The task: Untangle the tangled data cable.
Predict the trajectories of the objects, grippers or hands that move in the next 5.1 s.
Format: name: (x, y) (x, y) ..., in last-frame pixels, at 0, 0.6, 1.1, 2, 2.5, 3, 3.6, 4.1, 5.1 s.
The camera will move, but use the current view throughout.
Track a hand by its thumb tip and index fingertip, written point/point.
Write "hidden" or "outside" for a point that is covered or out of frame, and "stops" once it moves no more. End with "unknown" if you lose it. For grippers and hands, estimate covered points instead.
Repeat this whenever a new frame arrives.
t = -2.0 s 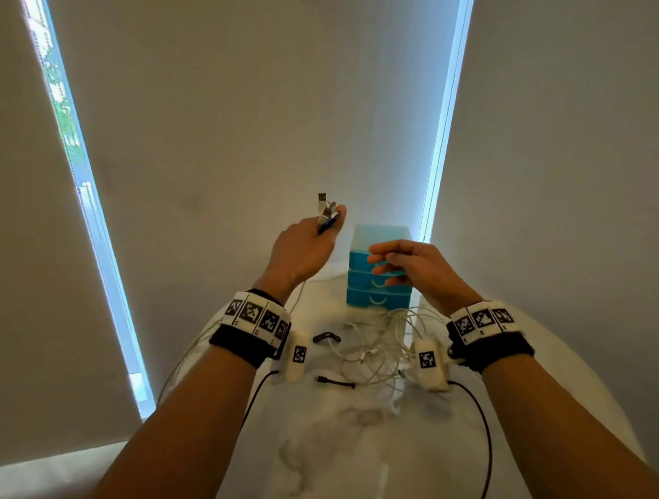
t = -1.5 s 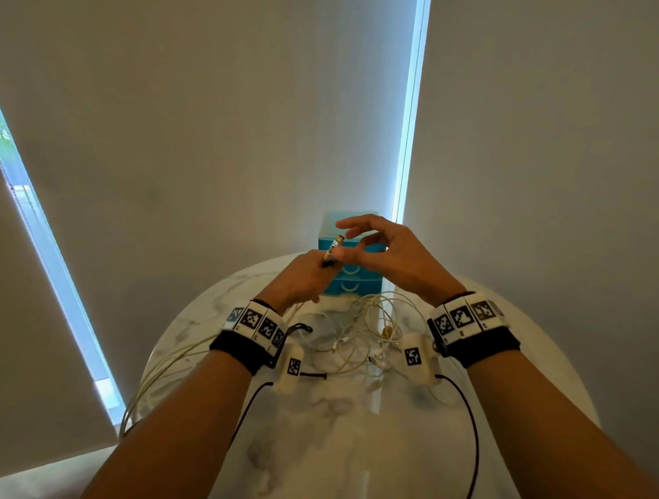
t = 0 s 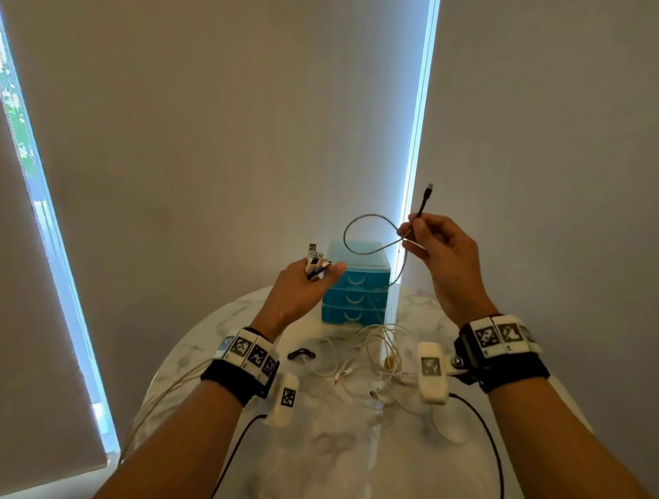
bundle of USB cables: (316, 265) (330, 267) (309, 244) (350, 268) (323, 240) (241, 198) (374, 299) (200, 192) (321, 246)
beige cable with black plug: (386, 245) (383, 283) (370, 280) (397, 322) (360, 307) (318, 314) (397, 321) (311, 240) (366, 279)
left hand: (343, 260)/(333, 284) (354, 264)/(354, 287) (334, 241)/(337, 247) (371, 274)/(378, 295) (338, 224)/(347, 257) (263, 179)/(272, 211) (395, 317)/(391, 328) (237, 178)/(245, 183) (351, 264)/(350, 259)
right hand: (425, 221)/(417, 217) (400, 303)/(391, 298) (398, 323)/(397, 324) (405, 303)/(396, 318) (342, 333)/(338, 353) (404, 305)/(389, 319) (395, 318)/(400, 312) (402, 325)/(398, 325) (377, 328)/(373, 323)

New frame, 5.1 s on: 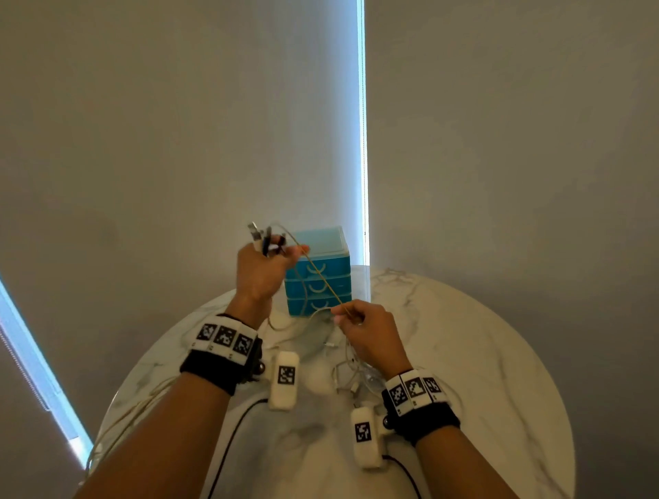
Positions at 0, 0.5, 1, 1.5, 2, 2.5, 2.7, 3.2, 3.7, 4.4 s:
bundle of USB cables: (265, 241) (164, 202) (140, 193) (144, 199) (89, 167) outside (136, 177) (267, 263) (282, 275) (260, 275)
beige cable with black plug: (314, 268) (267, 246) (242, 245) (245, 212) (235, 308) hidden hidden hidden hidden hidden
white cable with black strap: (290, 367) (290, 367) (290, 367) (290, 367) (290, 367) (290, 367) (290, 367) (290, 367) (290, 367) (265, 287)
left hand: (299, 254)/(296, 250) (208, 202)/(206, 187) (180, 196)/(176, 178) (169, 217)/(183, 209) (127, 159)/(136, 190) (33, 132)/(45, 177) (172, 168)/(165, 200) (279, 290)/(273, 290) (303, 285)/(292, 293) (284, 261)/(287, 285)
right hand: (337, 315)/(332, 310) (356, 317)/(358, 307) (347, 288)/(349, 288) (361, 233)/(354, 236) (340, 226)/(345, 198) (206, 318)/(199, 299) (148, 427)/(164, 382) (283, 239)/(289, 237) (298, 214)/(283, 234) (332, 260)/(322, 265)

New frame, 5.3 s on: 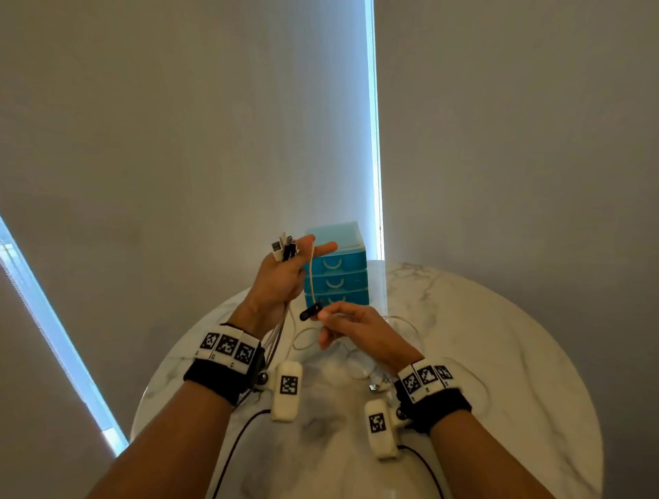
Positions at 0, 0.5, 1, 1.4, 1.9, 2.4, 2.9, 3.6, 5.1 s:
bundle of USB cables: (285, 249) (291, 248) (195, 188) (275, 238) (302, 252) (217, 217) (221, 225) (329, 297) (228, 245)
white cable with black strap: (312, 303) (312, 302) (308, 274) (319, 300) (350, 264) (294, 255) (292, 268) (352, 287) (300, 385)
left hand: (308, 236)/(321, 238) (328, 245)/(325, 258) (242, 179)/(224, 205) (310, 234)/(297, 256) (323, 253)/(324, 256) (246, 217)/(251, 210) (238, 216)/(251, 223) (351, 307)/(345, 308) (240, 223)/(254, 251)
right hand: (324, 315)/(319, 320) (327, 305)/(322, 310) (402, 284)/(401, 282) (366, 290)/(363, 292) (355, 302)/(360, 288) (348, 299)/(361, 281) (369, 280)/(359, 281) (368, 281)/(372, 268) (264, 357)/(278, 387)

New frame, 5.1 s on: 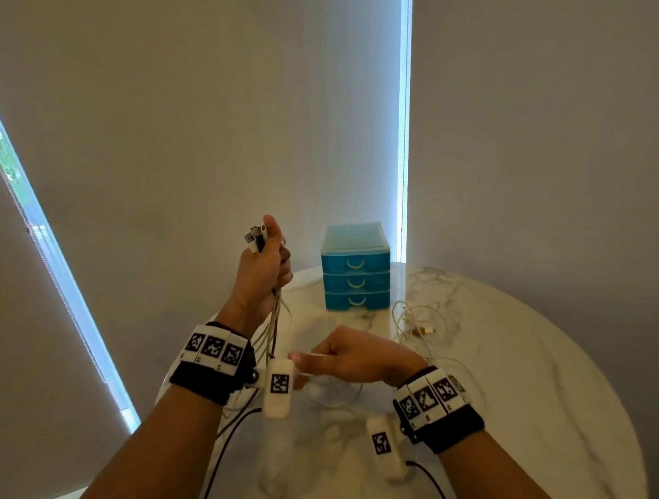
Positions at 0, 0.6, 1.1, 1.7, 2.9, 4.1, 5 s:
bundle of USB cables: (256, 239) (219, 244) (312, 259) (227, 226) (153, 197) (333, 293) (349, 307)
white cable with black strap: (324, 386) (355, 269) (333, 335) (325, 293) (189, 301) hidden hidden
plain white cable: (443, 370) (443, 370) (443, 370) (443, 370) hidden (387, 300) (363, 252)
left hand: (270, 216)/(282, 246) (221, 217)/(245, 254) (344, 247)/(343, 273) (235, 199)/(260, 235) (195, 179)/(182, 221) (355, 285)/(357, 290) (377, 308)/(381, 310)
right hand: (289, 355)/(300, 386) (413, 263)/(398, 288) (339, 284)/(326, 283) (339, 314)/(345, 327) (307, 294)/(299, 298) (386, 284)/(391, 286) (404, 167)/(396, 164)

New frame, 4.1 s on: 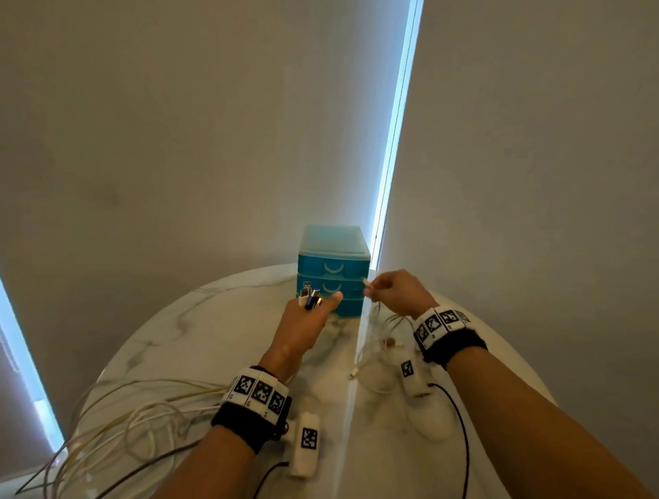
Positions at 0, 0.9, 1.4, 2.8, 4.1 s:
bundle of USB cables: (310, 297) (327, 315) (287, 296) (277, 290) (263, 277)
plain white cable: (375, 314) (375, 262) (368, 323) (346, 328) (310, 323)
left hand: (335, 291)/(336, 296) (359, 319)/(361, 321) (310, 290)/(320, 301) (298, 301)/(310, 308) (268, 251)/(299, 277)
right hand: (363, 293)/(368, 295) (408, 175)/(398, 171) (385, 214)/(381, 224) (319, 278)/(325, 277) (315, 292)/(306, 304)

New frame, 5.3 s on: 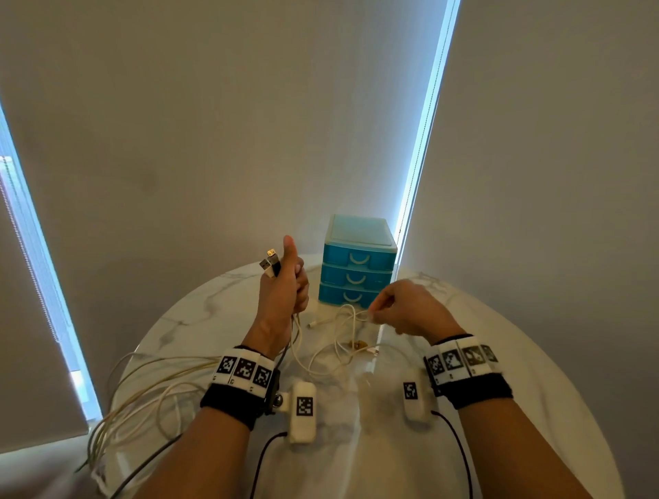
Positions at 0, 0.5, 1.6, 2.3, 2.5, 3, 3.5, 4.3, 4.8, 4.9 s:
bundle of USB cables: (271, 264) (285, 267) (309, 271) (239, 263) (232, 266) (225, 269) (156, 195) (302, 233) (343, 277) (334, 282)
plain white cable: (307, 360) (306, 367) (310, 368) (299, 350) (309, 350) (322, 315) (294, 303) (322, 388) hidden hidden
white cable with yellow plug: (350, 334) (339, 296) (367, 307) (350, 263) (342, 261) (344, 237) (357, 230) (318, 238) (358, 289) hidden
left hand: (288, 239)/(295, 275) (314, 245)/(319, 274) (349, 259)/(353, 266) (257, 245)/(272, 262) (247, 246)/(266, 262) (224, 240)/(249, 252) (191, 148)/(202, 199) (337, 266)/(319, 262) (381, 309)/(371, 294) (368, 295)/(357, 295)
right hand: (370, 317)/(373, 317) (347, 297)/(355, 295) (367, 281)/(371, 277) (389, 285)/(371, 278) (398, 267)/(391, 264) (423, 228)/(405, 232) (385, 165)/(403, 128) (357, 218)/(350, 209) (359, 209)/(335, 204) (343, 229)/(323, 229)

